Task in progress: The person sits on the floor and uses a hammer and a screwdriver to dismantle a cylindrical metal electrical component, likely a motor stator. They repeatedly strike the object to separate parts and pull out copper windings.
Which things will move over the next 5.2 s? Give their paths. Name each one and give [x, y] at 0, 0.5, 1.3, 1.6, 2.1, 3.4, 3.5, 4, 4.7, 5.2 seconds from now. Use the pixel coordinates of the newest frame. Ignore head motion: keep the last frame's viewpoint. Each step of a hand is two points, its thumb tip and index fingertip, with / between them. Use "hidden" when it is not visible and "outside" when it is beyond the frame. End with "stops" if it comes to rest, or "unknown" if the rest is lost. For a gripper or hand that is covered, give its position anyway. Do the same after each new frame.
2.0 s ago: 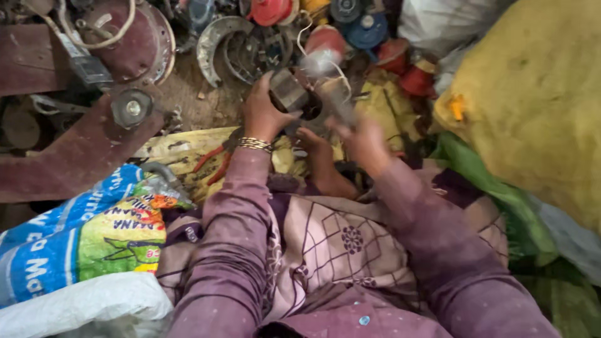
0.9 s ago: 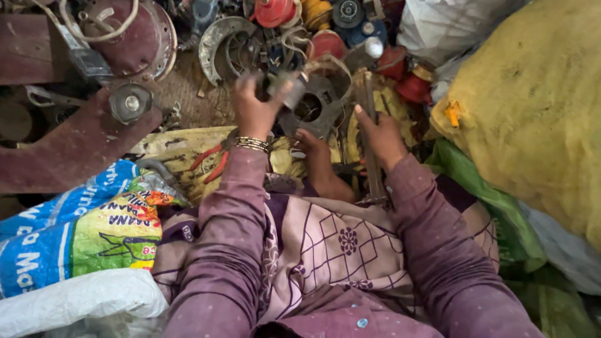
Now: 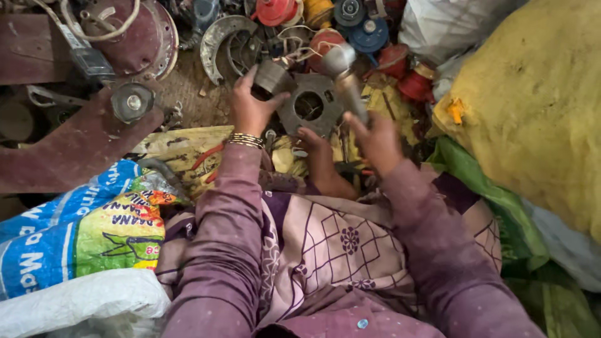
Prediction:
metal motor stator with copper windings: [272, 80] [266, 89] [254, 91] [241, 115] [200, 226] [173, 205] [176, 195] [177, 192] [188, 193] [171, 196]
hammer with wooden handle: [350, 96] [334, 105] [368, 112] [369, 172] hidden [263, 329] stops
left hand: [290, 97]/[259, 65] [282, 103]/[257, 71] [272, 101]/[243, 77] [224, 106]/[214, 92] [189, 202]/[190, 188] [127, 199]/[156, 180] [134, 189]/[153, 175] [137, 180]/[148, 171] [154, 182]/[163, 167] [123, 188]/[157, 170]
right hand: [348, 117]/[357, 123] [331, 126]/[346, 130] [363, 136]/[370, 142] [365, 186]/[380, 169] [225, 295]/[236, 222] [211, 235]/[210, 235] [210, 231]/[212, 229] [213, 234]/[229, 237] [209, 245]/[205, 229] [289, 211]/[288, 212]

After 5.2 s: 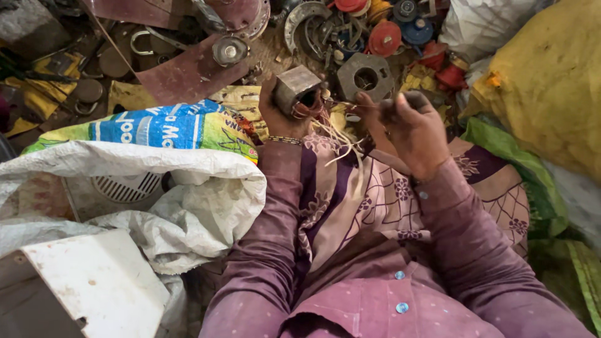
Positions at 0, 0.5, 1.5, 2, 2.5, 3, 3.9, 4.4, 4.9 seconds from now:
metal motor stator with copper windings: [298, 91] [301, 94] [312, 102] [319, 106] [261, 90] [290, 95] [315, 96] [315, 90] [306, 90]
left hand: [268, 77]/[293, 68] [267, 81]/[304, 62] [287, 87]/[306, 61] [300, 88]/[319, 66] [243, 73]/[265, 63] [262, 81]/[277, 75] [295, 75]/[305, 74] [285, 81]/[316, 70] [282, 78]/[306, 68]
right hand: [398, 99]/[396, 100] [398, 103]/[392, 106] [341, 116]/[346, 110] [345, 121]/[347, 114] [350, 138]/[353, 137] [425, 88]/[417, 80] [327, 138]/[345, 111] [334, 133]/[329, 138] [325, 141]/[331, 140]

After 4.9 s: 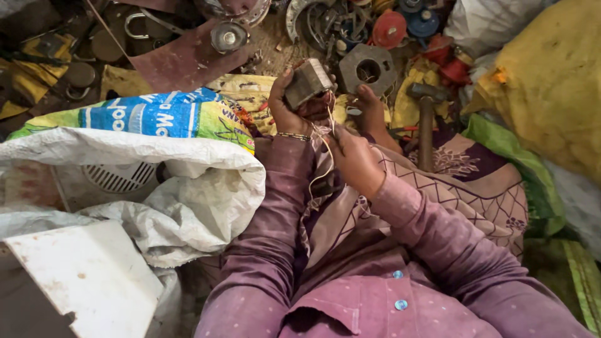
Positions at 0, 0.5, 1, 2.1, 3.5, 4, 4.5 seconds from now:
metal motor stator with copper windings: [308, 84] [319, 85] [308, 72] [273, 82] [313, 98] [330, 109] [319, 98]
long red screwdriver: hidden hidden hidden hidden [400, 150] [402, 126] [371, 125]
left hand: [283, 72]/[308, 62] [296, 69]/[307, 61] [270, 70]/[307, 53] [227, 74]/[260, 58] [293, 74]/[325, 65] [319, 84]/[335, 75] [311, 83]/[299, 65]
right hand: [326, 137]/[332, 136] [332, 135]/[347, 97] [379, 121]/[371, 113] [316, 118]/[322, 116] [427, 176]/[431, 148] [429, 143]/[422, 121] [386, 134]/[386, 121]

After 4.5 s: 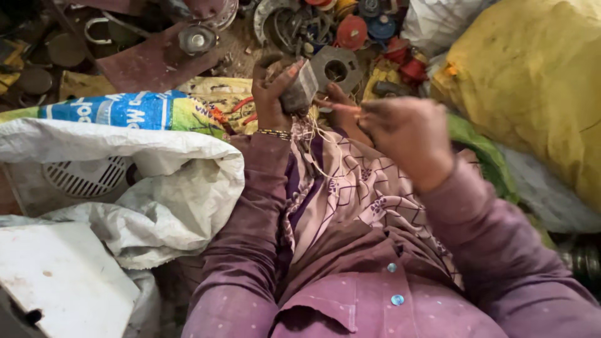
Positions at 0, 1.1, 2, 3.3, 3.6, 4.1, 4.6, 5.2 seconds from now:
metal motor stator with copper windings: [299, 89] [305, 95] [288, 91] [311, 124] [296, 96] [289, 82] [296, 85] [277, 75]
long red screwdriver: [349, 110] [389, 118] [371, 125] [375, 140] [364, 127] [322, 124] [314, 143] [365, 117]
left hand: [290, 74]/[278, 58] [294, 71]/[314, 65] [259, 73]/[295, 57] [287, 108]/[326, 93] [273, 87]/[298, 65] [272, 78]/[263, 60] [272, 71]/[276, 54] [309, 83]/[266, 36]
right hand: [364, 118]/[364, 106] [425, 124]/[417, 116] [400, 140]/[396, 122] [403, 142]/[388, 138] [391, 149]/[384, 130] [337, 149]/[342, 125] [315, 186]/[330, 145] [382, 153]/[388, 125]

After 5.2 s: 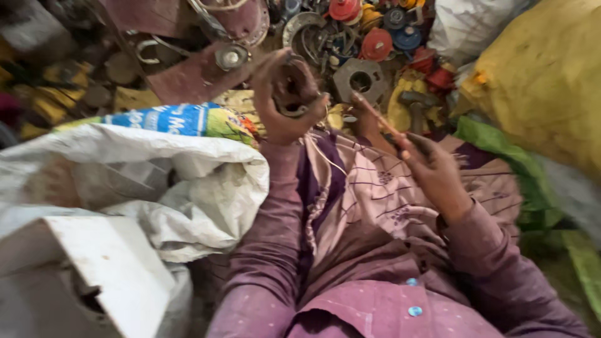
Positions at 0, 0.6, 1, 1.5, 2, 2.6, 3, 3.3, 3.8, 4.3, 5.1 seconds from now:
metal motor stator with copper windings: [293, 89] [371, 116] [391, 140] [386, 52] [365, 55] [364, 64] [368, 60] [370, 59] [377, 59] [372, 62] [371, 69]
hammer with wooden handle: [416, 113] [416, 113] [416, 113] [416, 113] [430, 119] [426, 125] [427, 128] [425, 116] [457, 79] [428, 91] [443, 89]
long red screwdriver: [385, 125] [374, 128] [367, 130] [359, 133] stops
left hand: [323, 95]/[283, 54] [380, 139]/[384, 70] [410, 149]/[402, 98] [394, 79]/[376, 24] [364, 78]/[361, 32] [369, 82]/[365, 87] [362, 57]/[331, 21] [369, 81]/[361, 43] [374, 82]/[369, 45] [370, 84]/[365, 47] [373, 89]/[368, 51]
right hand: [399, 160]/[406, 133] [402, 155]/[413, 109] [396, 156]/[385, 127] [422, 90]/[407, 81] [439, 92]/[451, 97] [430, 95]/[449, 100] [422, 120]/[438, 125] [431, 100]/[427, 106] [456, 58]/[479, 35] [437, 65]/[443, 54] [442, 61]/[444, 58]

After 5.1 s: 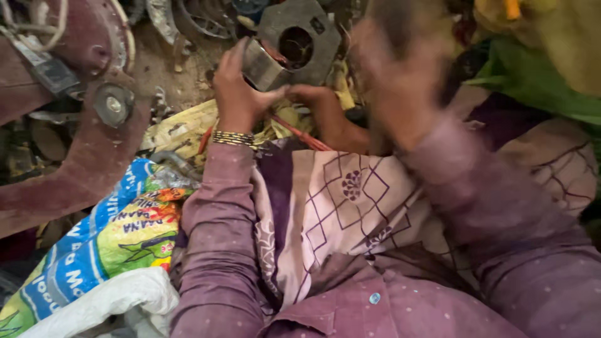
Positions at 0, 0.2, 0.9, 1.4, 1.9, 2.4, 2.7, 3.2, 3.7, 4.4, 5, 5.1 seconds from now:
metal motor stator with copper windings: [264, 66] [261, 65] [256, 67] [255, 63] [251, 44] [253, 49] [259, 56] stops
hammer with wooden handle: [390, 42] [318, 65] [352, 58] [359, 78] [367, 67] [368, 68] [368, 69] stops
left hand: [284, 86]/[246, 37] [281, 85]/[247, 34] [278, 85]/[242, 41] [277, 88]/[240, 38] [229, 51]/[221, 33] [227, 54]/[226, 34] [231, 67]/[236, 42] [222, 69]/[208, 44] [225, 84]/[222, 69] [251, 93]/[242, 88] [252, 93]/[248, 90] [247, 93]/[243, 91]
right hand: [348, 50]/[351, 35] [312, 85]/[321, 40] [338, 59]/[340, 30] [347, 53]/[354, 32] [354, 45]/[354, 49] [355, 45]/[354, 50] [355, 46]/[355, 51] [359, 44]/[360, 48] [359, 44]/[359, 52] stops

